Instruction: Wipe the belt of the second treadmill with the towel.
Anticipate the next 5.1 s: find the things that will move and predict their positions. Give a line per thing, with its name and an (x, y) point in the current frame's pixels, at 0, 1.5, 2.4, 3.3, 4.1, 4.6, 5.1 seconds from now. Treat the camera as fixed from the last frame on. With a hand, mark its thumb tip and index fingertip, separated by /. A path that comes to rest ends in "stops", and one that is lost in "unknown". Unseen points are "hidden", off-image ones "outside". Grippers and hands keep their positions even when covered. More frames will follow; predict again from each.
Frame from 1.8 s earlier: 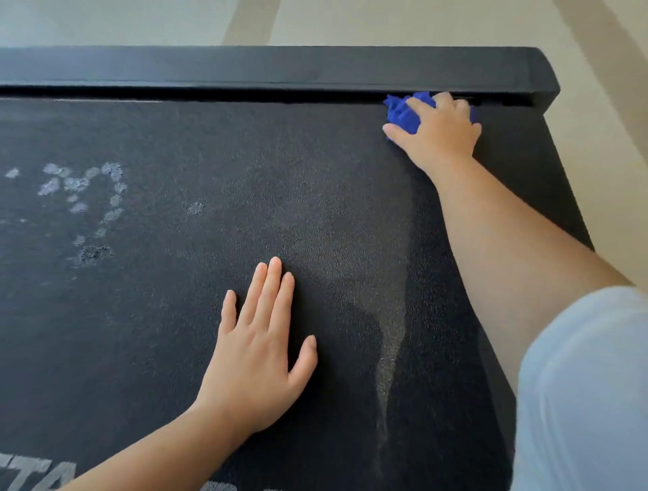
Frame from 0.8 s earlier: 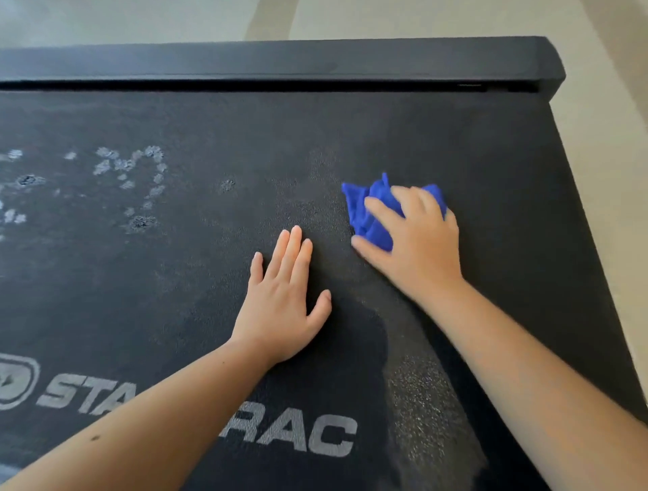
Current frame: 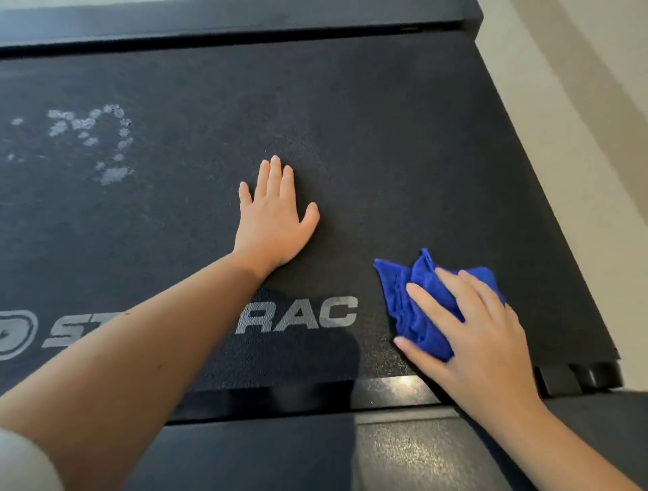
blue towel: (435, 302) (287, 196) (291, 128) (307, 169) (201, 283) (192, 274) (203, 225)
left hand: (310, 199)/(284, 162) (227, 218)/(225, 177) (229, 223)/(227, 181) (224, 220)/(226, 177) (132, 247)/(140, 204) (137, 243)/(138, 200) (130, 247)/(142, 203)
right hand: (400, 326)/(413, 283) (262, 225)/(271, 191) (265, 149)/(279, 125) (275, 193)/(296, 166) (161, 312)/(191, 270) (156, 306)/(183, 261) (172, 254)/(196, 216)

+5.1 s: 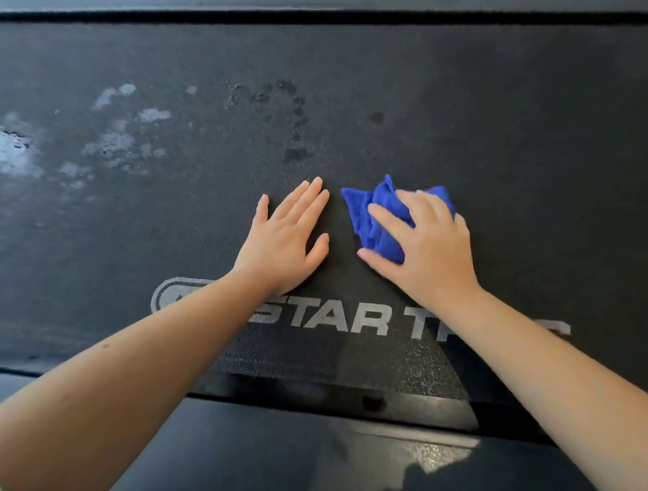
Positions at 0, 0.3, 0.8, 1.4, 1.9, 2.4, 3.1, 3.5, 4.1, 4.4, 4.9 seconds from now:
blue towel: (395, 220) (390, 346) (361, 337) (375, 156) (386, 93) (390, 170) (410, 217) (415, 277) (334, 257) (312, 261) (296, 115)
left hand: (326, 233)/(324, 187) (328, 230)/(325, 186) (326, 226)/(323, 182) (324, 223)/(324, 176) (325, 227)/(322, 187) (323, 230)/(322, 190) (325, 227)/(325, 177) (311, 229)/(317, 187) (221, 242)/(236, 199) (221, 239)/(226, 192) (225, 239)/(226, 197)
right hand: (365, 246)/(379, 209) (364, 399)/(364, 334) (333, 389)/(334, 328) (344, 180)/(362, 155) (355, 103)/(375, 75) (360, 192)/(373, 163) (376, 240)/(397, 207) (374, 295)/(400, 261) (302, 280)/(326, 243) (278, 289)/(295, 247) (265, 133)/(285, 105)

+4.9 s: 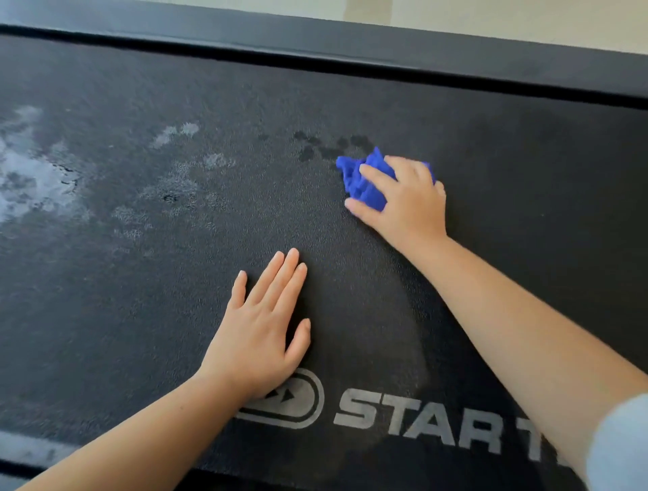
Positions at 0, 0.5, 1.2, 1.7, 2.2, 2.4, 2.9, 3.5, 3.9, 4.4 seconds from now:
blue towel: (380, 179) (358, 268) (365, 234) (375, 154) (410, 348) (393, 351) (302, 324) (304, 327) (258, 332) (288, 156)
left hand: (305, 317)/(302, 265) (306, 319)/(301, 265) (306, 320)/(300, 268) (306, 319)/(302, 262) (301, 311)/(301, 258) (227, 319)/(243, 253) (198, 301)/(225, 244) (205, 301)/(224, 244) (203, 299)/(218, 240) (197, 278)/(197, 228)
right hand: (347, 196)/(365, 166) (330, 297)/(339, 256) (330, 258)/(345, 224) (343, 170)/(363, 139) (371, 369)/(396, 325) (353, 370)/(382, 325) (265, 344)/(297, 302) (258, 349)/(295, 304) (225, 368)/(246, 316) (258, 171)/(280, 151)

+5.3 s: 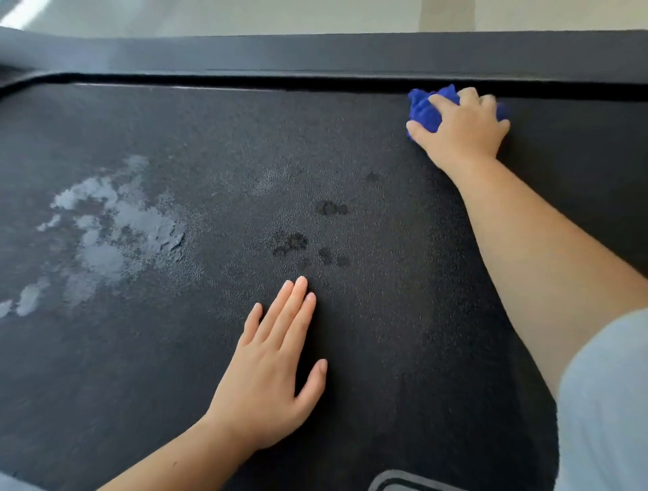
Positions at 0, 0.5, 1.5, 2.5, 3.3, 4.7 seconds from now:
blue towel: (450, 110) (421, 320) (291, 434) (341, 450) (344, 204) (363, 163)
left hand: (323, 360)/(315, 295) (324, 357)/(312, 290) (227, 382)/(233, 317) (223, 368)/(228, 309) (266, 272)/(257, 209) (268, 279)/(260, 214)
right hand: (413, 121)/(438, 93) (384, 349)/(399, 305) (236, 466)/(280, 399) (301, 484)/(335, 413) (315, 226)/(342, 197) (332, 181)/(355, 148)

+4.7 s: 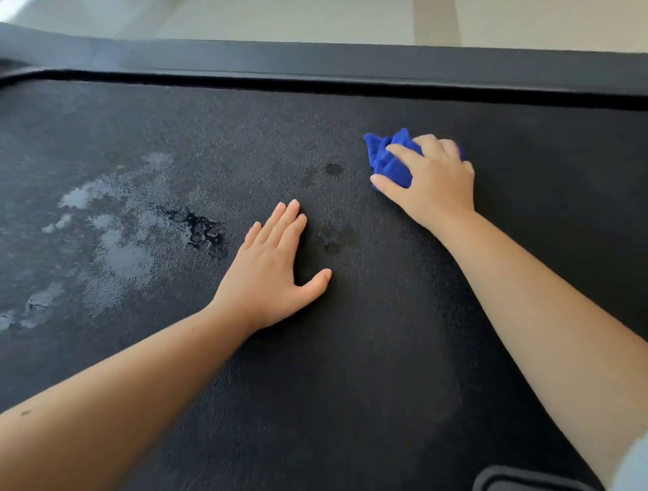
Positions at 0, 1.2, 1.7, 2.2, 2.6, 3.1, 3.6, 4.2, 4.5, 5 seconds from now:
blue towel: (405, 159) (328, 400) (304, 345) (326, 180) (333, 113) (331, 213) (350, 130) (361, 414) (346, 438) (273, 423)
left hand: (330, 272)/(306, 208) (218, 382)/(241, 301) (233, 358)/(252, 283) (240, 349)/(252, 284) (239, 354)/(251, 284) (240, 352)/(251, 281) (241, 355)/(252, 285) (234, 358)/(251, 281) (219, 375)/(240, 292) (128, 422)/(168, 327)
right hand: (375, 176)/(394, 145) (287, 442)/(316, 374) (261, 384)/(288, 323) (298, 201)/(315, 167) (310, 127)/(324, 100) (305, 238)/(319, 207) (320, 147)/(339, 120) (313, 454)/(341, 388) (293, 479)/(328, 406) (225, 469)/(263, 397)

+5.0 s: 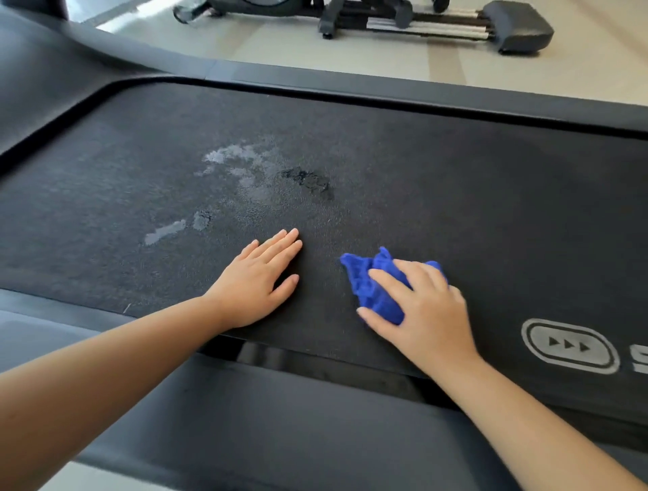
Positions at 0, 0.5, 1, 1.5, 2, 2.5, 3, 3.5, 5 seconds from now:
blue towel: (389, 286) (314, 269) (325, 192) (319, 251) (338, 156) (342, 115) (341, 192) (348, 162) (346, 266)
left hand: (297, 274)/(303, 234) (255, 271)/(260, 231) (257, 269)/(261, 234) (266, 262)/(266, 229) (282, 244)/(292, 211) (280, 249)/(292, 213) (281, 248)/(293, 213) (282, 246)/(292, 214) (281, 241)/(295, 207)
right hand: (361, 308)/(373, 280) (281, 290)/(300, 264) (302, 208)/(317, 184) (292, 271)/(306, 245) (317, 167)/(329, 148) (325, 119)/(339, 105) (317, 204)/(329, 191) (324, 174)/(339, 158) (316, 281)/(337, 257)

